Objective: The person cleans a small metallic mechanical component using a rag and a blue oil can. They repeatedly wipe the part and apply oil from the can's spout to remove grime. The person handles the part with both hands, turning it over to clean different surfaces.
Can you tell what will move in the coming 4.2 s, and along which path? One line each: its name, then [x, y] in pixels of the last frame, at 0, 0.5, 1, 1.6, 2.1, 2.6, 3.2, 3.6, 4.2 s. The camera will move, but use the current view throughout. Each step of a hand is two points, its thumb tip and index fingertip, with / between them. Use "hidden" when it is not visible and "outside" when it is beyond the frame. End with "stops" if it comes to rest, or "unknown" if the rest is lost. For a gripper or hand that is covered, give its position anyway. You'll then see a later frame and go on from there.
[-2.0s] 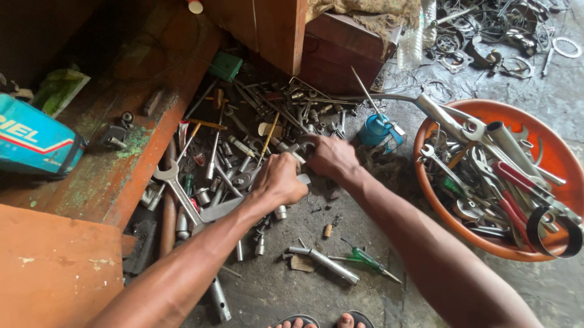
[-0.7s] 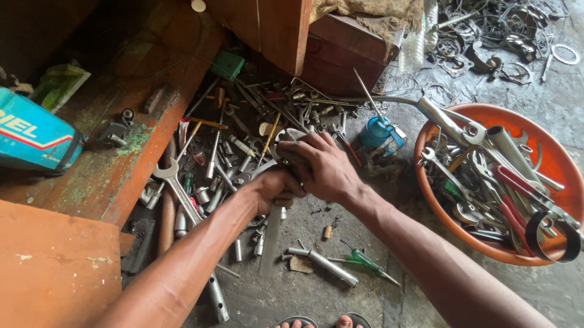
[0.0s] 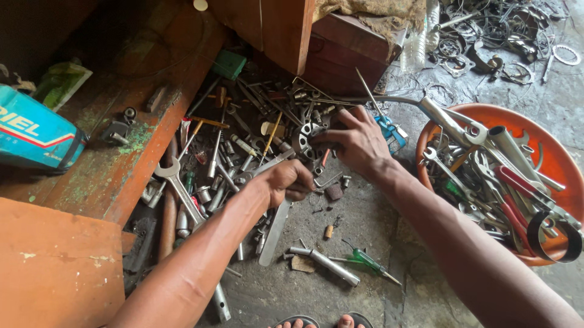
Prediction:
metal holder tool with round slotted head and flat handle: [303, 146] [299, 146] [280, 142] [296, 146] [303, 140] [308, 140] [302, 151] [300, 143] [296, 151]
dirty grey rag: [330, 135] [314, 180] [347, 157] [302, 181] [314, 176] [317, 172] [314, 161] [313, 184] [299, 184]
left hand: [311, 185]/[295, 174] [294, 180]/[294, 179] [288, 176]/[292, 175] [298, 178]/[292, 167] [278, 156]/[285, 161] [297, 158]/[298, 165] [286, 190]/[285, 181] [294, 166]/[299, 161] [301, 127]/[311, 143]
right hand: [333, 144]/[312, 140] [317, 163]/[303, 145] [361, 136]/[342, 129] [302, 154]/[296, 159] [314, 151]/[310, 154] [316, 145]/[311, 134] [322, 172]/[316, 169] [315, 155]/[318, 147] [304, 158]/[293, 159]

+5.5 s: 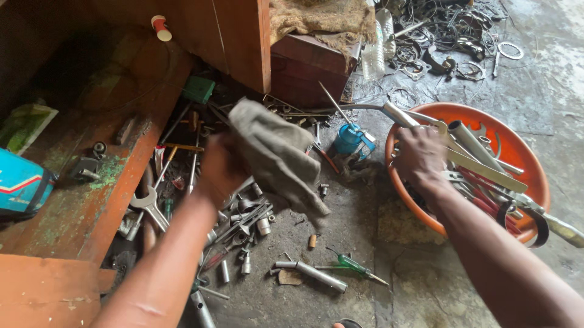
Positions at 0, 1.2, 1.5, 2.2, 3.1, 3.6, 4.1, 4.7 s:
metal holder tool with round slotted head and flat handle: [461, 160] [430, 152] stops
dirty grey rag: [276, 157] [259, 171] [262, 167] [237, 163] [277, 181] [251, 211] [260, 200] [199, 192]
blue oil can with long spout: [351, 141] [307, 156] [276, 172] [273, 186] [297, 174] [287, 177] [287, 169] [322, 163]
left hand: [241, 124]/[266, 127] [274, 152]/[272, 162] [257, 153]/[267, 154] [225, 147]/[228, 146] [271, 185]/[278, 185] [267, 190]/[274, 196] [278, 180]/[281, 195] [215, 169]/[205, 154]
right hand: [405, 149]/[401, 133] [318, 167]/[318, 163] [282, 191]/[280, 183] [296, 183]/[294, 186] [305, 169]/[303, 166] [310, 173]/[297, 170] [318, 167]/[301, 164] [354, 152]/[338, 150]

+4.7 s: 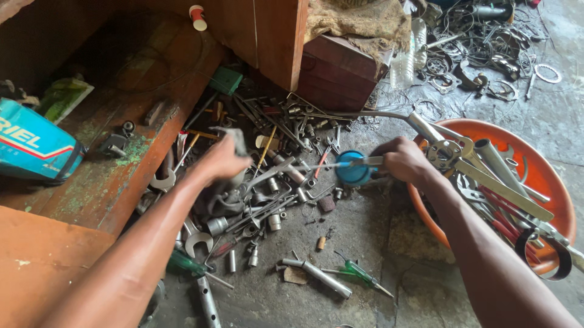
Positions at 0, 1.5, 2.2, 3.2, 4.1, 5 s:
dirty grey rag: [228, 182] [303, 164] [338, 145] [377, 174] [353, 197] [365, 184]
blue oil can with long spout: [352, 168] [310, 182] [308, 171] [331, 183] [350, 179] [350, 175]
left hand: [246, 161]/[237, 145] [297, 179]/[296, 189] [301, 180]/[295, 190] [312, 187]/[308, 187] [342, 200]/[338, 198] [347, 195]/[344, 193]
right hand: [386, 159]/[370, 156] [317, 176]/[309, 169] [337, 144]/[342, 131] [381, 167]/[378, 152] [356, 197]/[357, 191] [359, 186]/[366, 181]

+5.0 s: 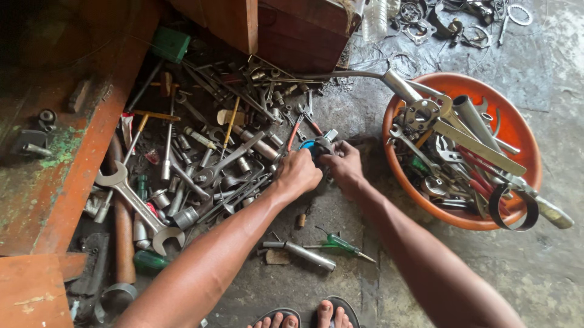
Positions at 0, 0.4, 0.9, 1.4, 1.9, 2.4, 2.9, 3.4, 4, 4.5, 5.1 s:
dirty grey rag: [328, 155] [345, 162] [335, 150] [334, 182] [330, 184] [332, 185] [329, 185] [332, 180] [329, 181] [332, 176] [328, 153]
right hand: [322, 157]/[329, 152] [353, 151]/[357, 147] [327, 151]/[335, 153] [330, 152]/[334, 141] [322, 158]/[306, 146] [337, 153]/[314, 140] [327, 167]/[309, 147] [329, 160]/[319, 144] [328, 171]/[313, 147] [338, 165]/[316, 148] [326, 150]/[321, 140]

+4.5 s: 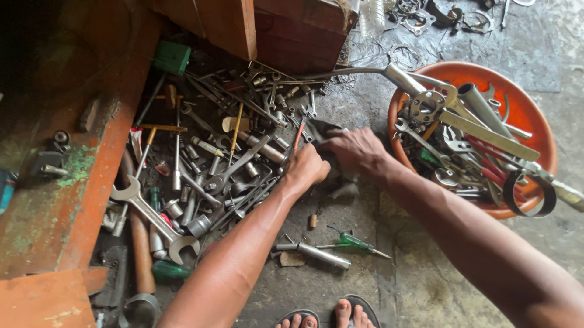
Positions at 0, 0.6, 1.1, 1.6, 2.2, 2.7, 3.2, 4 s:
dirty grey rag: [338, 173] [332, 151] [342, 142] [335, 156] [348, 147] [346, 149] [346, 153] [336, 160]
left hand: [321, 166]/[314, 158] [318, 167]/[310, 166] [315, 162]/[308, 161] [314, 166]/[307, 164] stops
right hand: [343, 162]/[320, 146] [330, 149]/[324, 139] [351, 100]/[343, 95] [323, 136]/[322, 132] [348, 128]/[340, 121] [343, 137]/[328, 118] [334, 131]/[333, 128] [329, 142]/[332, 134]

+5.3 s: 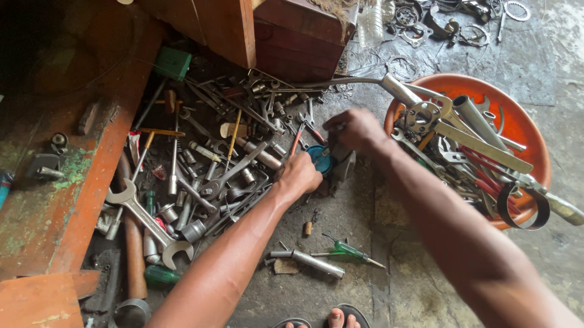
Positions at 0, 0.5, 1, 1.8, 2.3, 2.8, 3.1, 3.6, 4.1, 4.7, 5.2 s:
dirty grey rag: [340, 155] [346, 160] [342, 160] [339, 164] [340, 167] [340, 168] [340, 168] [339, 172] [339, 173] [338, 165] [341, 158]
left hand: [311, 175]/[305, 174] [309, 179]/[304, 180] [307, 179]/[302, 180] [306, 172]/[304, 177] [307, 178]/[305, 181] [307, 178]/[305, 179] [305, 175]/[305, 180] [305, 177]/[306, 179] [305, 176]/[305, 179] [299, 181]/[301, 185] [299, 168]/[297, 174]
right hand: [332, 130]/[325, 125] [337, 146]/[330, 139] [338, 146]/[329, 142] [335, 142]/[330, 140] [336, 148]/[330, 141] [335, 149]/[332, 143] [335, 149]/[330, 144] [332, 154]/[327, 147] [331, 149]/[331, 140] [336, 144]/[324, 137] [356, 152]/[347, 134]

